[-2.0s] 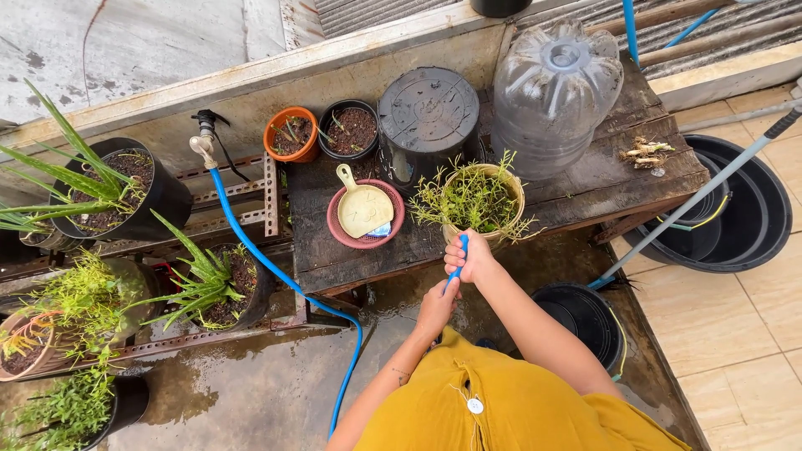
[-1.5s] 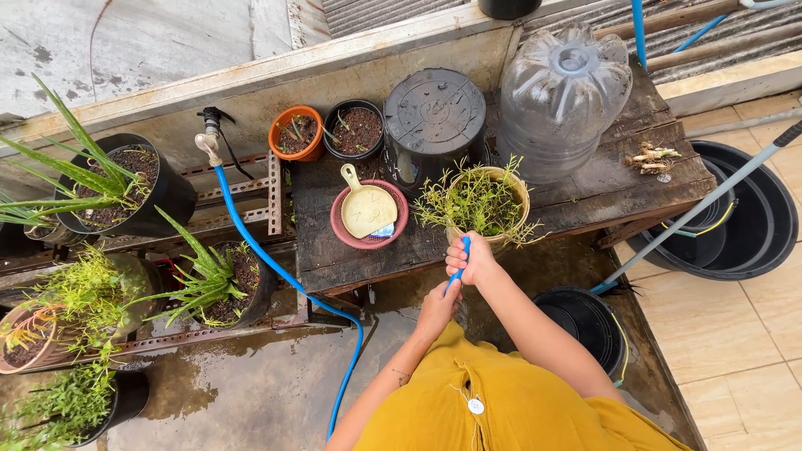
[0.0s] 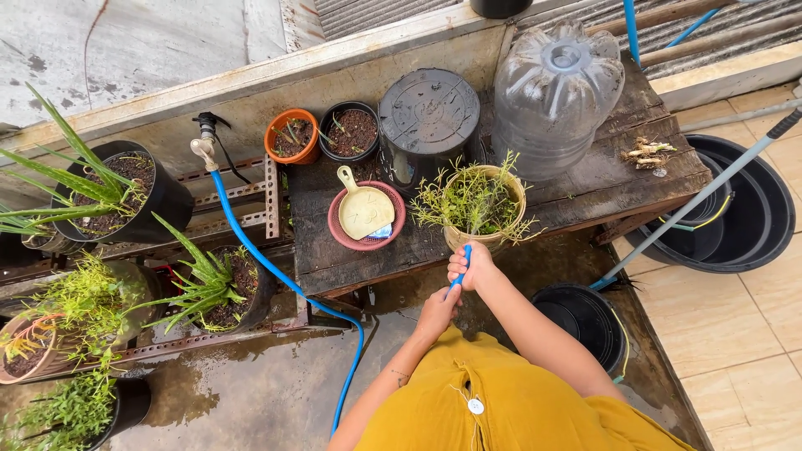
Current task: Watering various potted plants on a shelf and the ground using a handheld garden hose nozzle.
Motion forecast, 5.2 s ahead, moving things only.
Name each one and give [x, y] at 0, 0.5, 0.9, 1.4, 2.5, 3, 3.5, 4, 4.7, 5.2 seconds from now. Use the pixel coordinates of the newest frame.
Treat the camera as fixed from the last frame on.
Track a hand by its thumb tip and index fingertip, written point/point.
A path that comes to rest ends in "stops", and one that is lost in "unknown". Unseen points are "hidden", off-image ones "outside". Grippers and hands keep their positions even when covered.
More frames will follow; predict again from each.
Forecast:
blue garden hose: [464, 268] [465, 272] [464, 268] [463, 268] [454, 261] [450, 262] [442, 260] [425, 255] [421, 254] [412, 211]
left hand: [458, 286]/[461, 306] [458, 291]/[460, 309] [457, 288]/[460, 306] [455, 288]/[458, 307] [446, 284]/[450, 302] [441, 284]/[444, 303] [434, 283]/[435, 302] [415, 276]/[415, 295] [404, 272]/[403, 290] [399, 230]/[398, 250]
right hand: [461, 244]/[464, 253] [460, 253]/[464, 259] [460, 247]/[463, 254] [458, 248]/[462, 255] [450, 241]/[453, 250] [446, 241]/[448, 250] [441, 240]/[444, 249] [426, 233]/[429, 242] [430, 237]/[426, 244] [416, 192]/[416, 200]

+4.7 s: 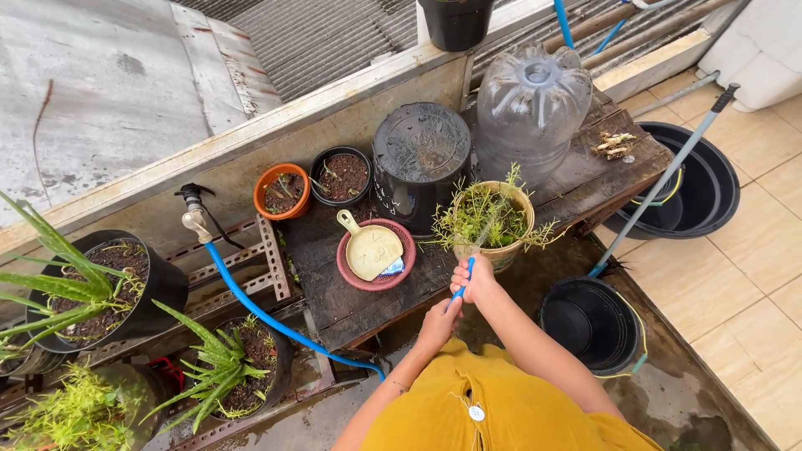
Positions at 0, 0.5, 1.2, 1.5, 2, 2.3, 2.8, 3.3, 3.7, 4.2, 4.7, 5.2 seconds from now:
blue garden hose: [467, 277] [461, 236] [474, 166] [484, 149] [485, 153] [487, 154] [489, 156] [494, 162] [494, 169] [493, 174] [489, 182] [489, 186]
left hand: [458, 298]/[461, 317] [455, 257]/[458, 277] [473, 188]/[477, 207] [482, 171]/[486, 190] [486, 176]/[492, 195] [488, 177]/[493, 196] [489, 180]/[493, 199] [494, 187]/[496, 205] [493, 194]/[497, 211] [492, 199]/[496, 217] [487, 207]/[492, 224] [487, 212]/[493, 229]
right hand: [467, 259]/[467, 266] [456, 217]/[461, 224] [461, 143]/[471, 151] [470, 125]/[483, 134] [471, 128]/[485, 138] [474, 130]/[487, 138] [475, 131]/[488, 141] [482, 137]/[494, 148] [483, 143]/[495, 155] [482, 150]/[493, 161] [477, 158]/[490, 168] [478, 164]/[489, 174]

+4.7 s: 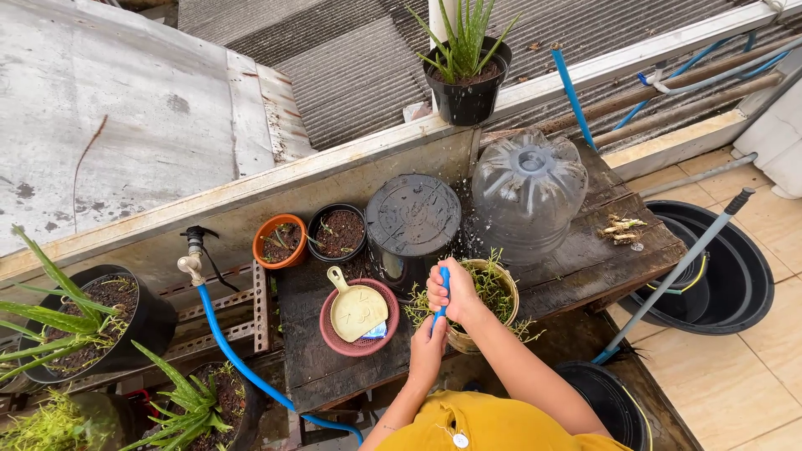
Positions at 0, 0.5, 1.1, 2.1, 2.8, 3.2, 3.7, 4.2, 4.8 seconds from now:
blue garden hose: [445, 292] [445, 295] [456, 299] [469, 293] [465, 287] [455, 287] [458, 288] [452, 291] [448, 292]
left hand: [442, 317]/[447, 335] [442, 322]/[448, 339] [450, 324]/[455, 341] [462, 314]/[466, 335] [460, 309]/[466, 329] [455, 310]/[461, 329] [459, 311]/[464, 330] [455, 314]/[458, 334] [451, 316]/[455, 335]
right hand: [435, 266]/[444, 282] [436, 272]/[443, 287] [447, 275]/[455, 289] [467, 277]/[469, 279] [459, 271]/[462, 273] [444, 264]/[450, 274] [447, 267]/[454, 275] [440, 270]/[446, 279] [435, 272]/[442, 280]

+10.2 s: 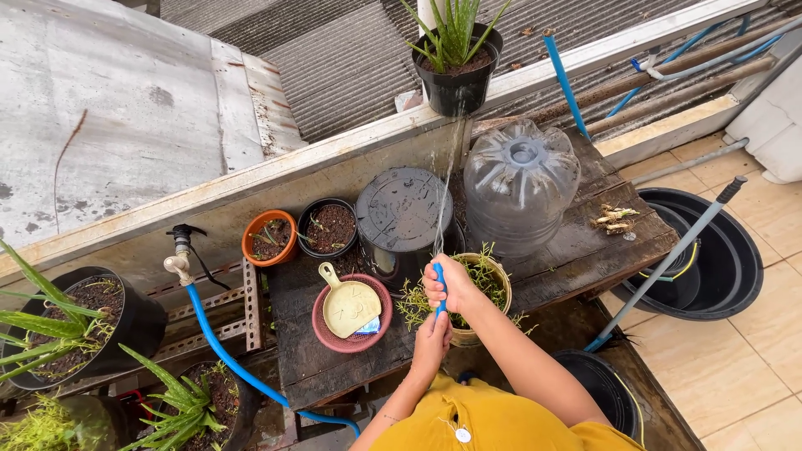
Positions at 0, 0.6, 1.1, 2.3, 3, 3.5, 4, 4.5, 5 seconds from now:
blue garden hose: [442, 288] [447, 288] [443, 289] [421, 314] [417, 332] [405, 347] [393, 374] [378, 398] [433, 419]
left hand: [444, 311]/[447, 331] [449, 311]/[450, 331] [446, 312]/[447, 332] [422, 338]/[425, 359] [417, 356]/[421, 377] [404, 372]/[409, 393] [393, 401]/[396, 422] [380, 423]/[387, 445] [435, 448]/outside
right hand: [429, 267]/[437, 277] [435, 266]/[441, 276] [432, 268]/[438, 277] [411, 290]/[416, 303] [407, 308]/[411, 322] [394, 323]/[399, 338] [382, 349]/[385, 365] [368, 373]/[371, 389] [421, 388]/[429, 408]

